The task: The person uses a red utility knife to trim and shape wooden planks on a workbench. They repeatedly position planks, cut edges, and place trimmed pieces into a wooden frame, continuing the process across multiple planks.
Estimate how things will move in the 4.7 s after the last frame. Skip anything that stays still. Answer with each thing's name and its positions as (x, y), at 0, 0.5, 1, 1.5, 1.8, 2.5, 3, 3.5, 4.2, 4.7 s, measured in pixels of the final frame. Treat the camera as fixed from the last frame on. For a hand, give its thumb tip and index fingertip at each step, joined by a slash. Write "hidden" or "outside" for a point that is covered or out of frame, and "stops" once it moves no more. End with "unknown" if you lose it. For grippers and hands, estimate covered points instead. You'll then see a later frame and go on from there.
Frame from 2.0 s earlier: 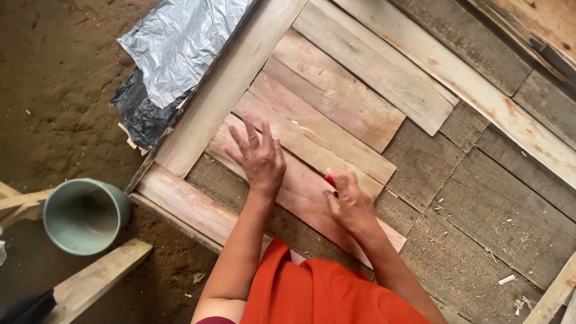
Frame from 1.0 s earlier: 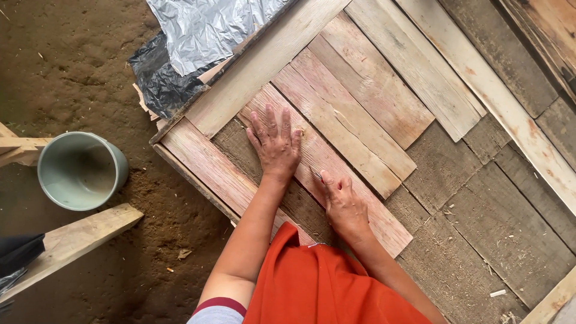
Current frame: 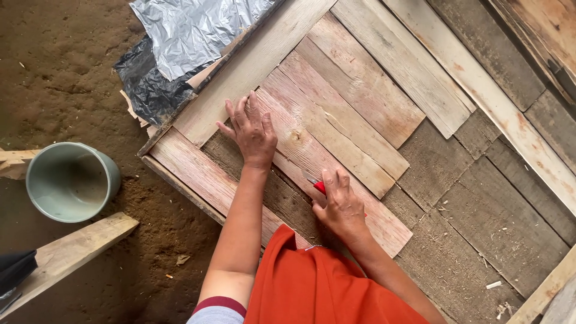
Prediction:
red utility knife: (320, 186) (328, 179) (326, 177) (324, 177) (324, 178) (324, 178) (324, 178) (324, 178) (324, 180) (325, 185)
left hand: (267, 113)/(253, 92) (295, 125)/(281, 102) (293, 123)/(280, 101) (291, 125)/(278, 101) (290, 124)/(284, 103) (297, 126)/(282, 103) (296, 127)/(281, 104) (296, 126)/(282, 102) (300, 131)/(265, 99) (299, 130)/(270, 99)
right hand: (316, 205)/(325, 172) (329, 186)/(333, 181) (326, 184)/(328, 180) (325, 185)/(327, 180) (325, 185)/(326, 180) (325, 186)/(326, 179) (324, 185)/(326, 179) (324, 186)/(326, 180) (326, 188)/(327, 180) (317, 197)/(328, 183)

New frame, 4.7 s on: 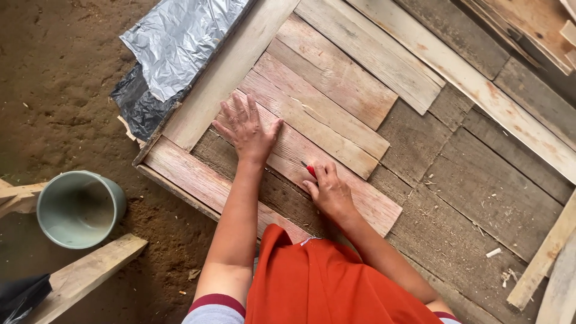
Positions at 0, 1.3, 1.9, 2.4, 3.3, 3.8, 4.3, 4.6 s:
red utility knife: (311, 170) (310, 251) outside outside outside outside outside outside
pale plank with dark-stained end: hidden (559, 306) (559, 306) (559, 306) outside outside (536, 275) (503, 199)
left hand: (280, 121)/(249, 95) (273, 220)/(275, 215) (413, 301)/(418, 296) outside outside/(546, 323) (543, 305)/(542, 293) (498, 273)/(500, 264) (488, 247)/(483, 236)
right hand: (305, 183)/(314, 168) (310, 265)/(314, 252) outside outside outside outside (565, 323)/(565, 320) outside/(518, 320)

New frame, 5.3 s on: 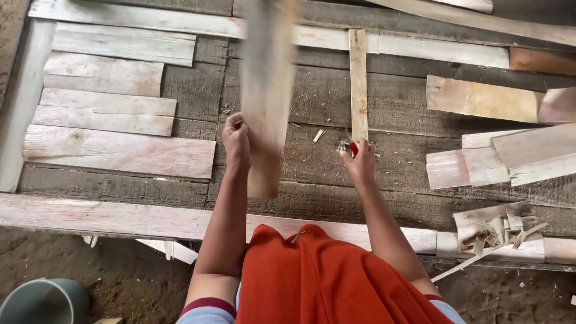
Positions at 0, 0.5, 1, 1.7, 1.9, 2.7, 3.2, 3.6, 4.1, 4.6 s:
red utility knife: (354, 149) (380, 156) (389, 170) (355, 166) (347, 162) (337, 160) (326, 157) (320, 158) (321, 156) (332, 147)
pale plank with dark-stained end: (267, 90) (291, 140) (262, 159) (268, 113) stops
narrow wooden straightedge strip: (359, 90) (382, 96) (396, 100) (346, 96) (338, 96) (326, 93) (315, 92) (309, 92) (312, 95) (313, 106)
left hand: (244, 127)/(244, 115) (266, 130)/(273, 129) (254, 136)/(261, 137) (280, 96)/(287, 79) (328, 112)/(331, 92) (330, 113)/(333, 82) (306, 105)/(319, 77) (309, 113)/(312, 87) (316, 118)/(314, 95) (315, 118)/(317, 94)
right hand: (342, 155)/(356, 143) (364, 160)/(379, 155) (377, 173)/(394, 166) (344, 163)/(363, 153) (336, 161)/(356, 148) (323, 159)/(344, 148) (312, 157)/(334, 137) (305, 157)/(329, 137) (303, 155)/(329, 137) (325, 144)/(336, 135)

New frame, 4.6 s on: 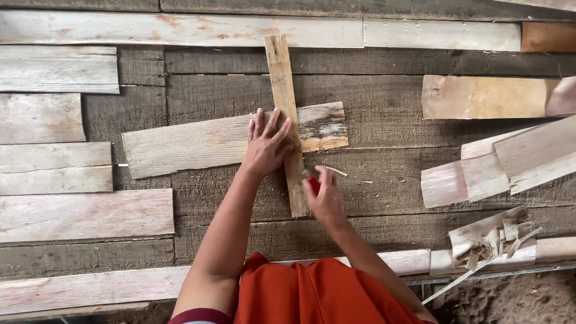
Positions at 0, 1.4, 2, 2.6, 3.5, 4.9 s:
red utility knife: (313, 184) (309, 160) (308, 170) (309, 183) (312, 162) (310, 149)
right hand: (305, 183)/(317, 167) (293, 126)/(300, 124) (293, 134)/(297, 132) (300, 169)/(305, 165) (293, 126)/(301, 125) (294, 126)/(300, 126)

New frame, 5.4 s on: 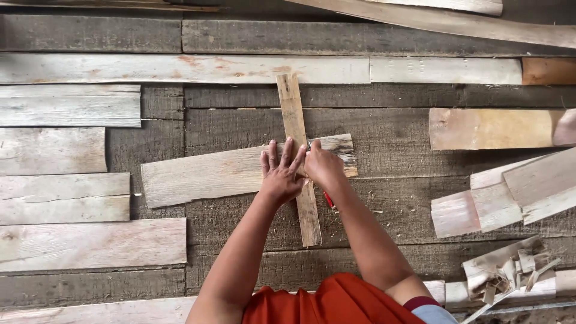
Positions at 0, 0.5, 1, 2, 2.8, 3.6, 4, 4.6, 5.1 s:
red utility knife: (325, 192) (328, 214) (324, 188) (324, 216) (326, 191) (324, 212) (340, 227) stops
black and orange wood offcut: hidden hidden hidden hidden hidden hidden (343, 177) (337, 175) (364, 181)
right hand: (307, 157)/(311, 156) (315, 194)/(318, 191) (315, 170)/(322, 166) (316, 202)/(321, 198) (306, 155)/(311, 154) (318, 207)/(323, 204) (351, 172)/(357, 160) (345, 166)/(345, 162) (381, 159)/(386, 147)

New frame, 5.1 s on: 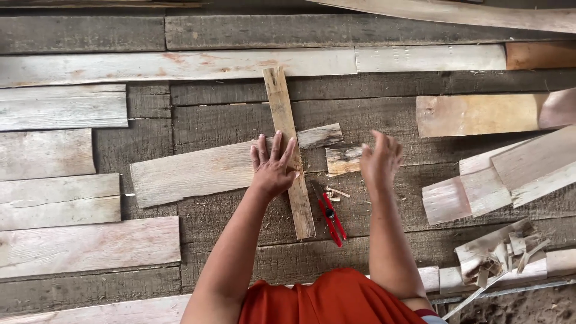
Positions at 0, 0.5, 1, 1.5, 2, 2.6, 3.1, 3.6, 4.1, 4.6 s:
red utility knife: (331, 217) (331, 217) (335, 224) (314, 206) (335, 200) (347, 193) (348, 187) (347, 179) (329, 199) (329, 199)
pale plank with dark-stained end: (216, 169) (216, 169) (216, 169) (199, 177) (205, 173) (262, 164) (260, 164) (253, 164) (246, 204) (198, 311)
narrow wooden straightedge strip: (290, 153) (288, 152) (289, 153) (290, 151) (337, 137) (335, 128) (319, 121) (315, 124) (319, 138) (319, 138)
small grey wood offcut: (320, 136) (330, 136) (350, 142) stops
left hand: (297, 176)/(292, 141) (296, 175)/(291, 140) (274, 167)/(272, 135) (263, 173)/(259, 136) (266, 152)/(264, 139) (234, 129)/(221, 120) (263, 144)/(236, 122) (259, 147)/(235, 126) (266, 203)/(254, 184) (234, 226)/(224, 207)
right hand: (369, 147)/(373, 134) (342, 131)/(352, 128) (323, 205)/(328, 196) (290, 197)/(300, 197) (320, 184)/(328, 185) (333, 176)/(340, 170) (332, 173)/(341, 162) (339, 170)/(342, 159) (291, 198)/(300, 179) (278, 216)/(275, 199)

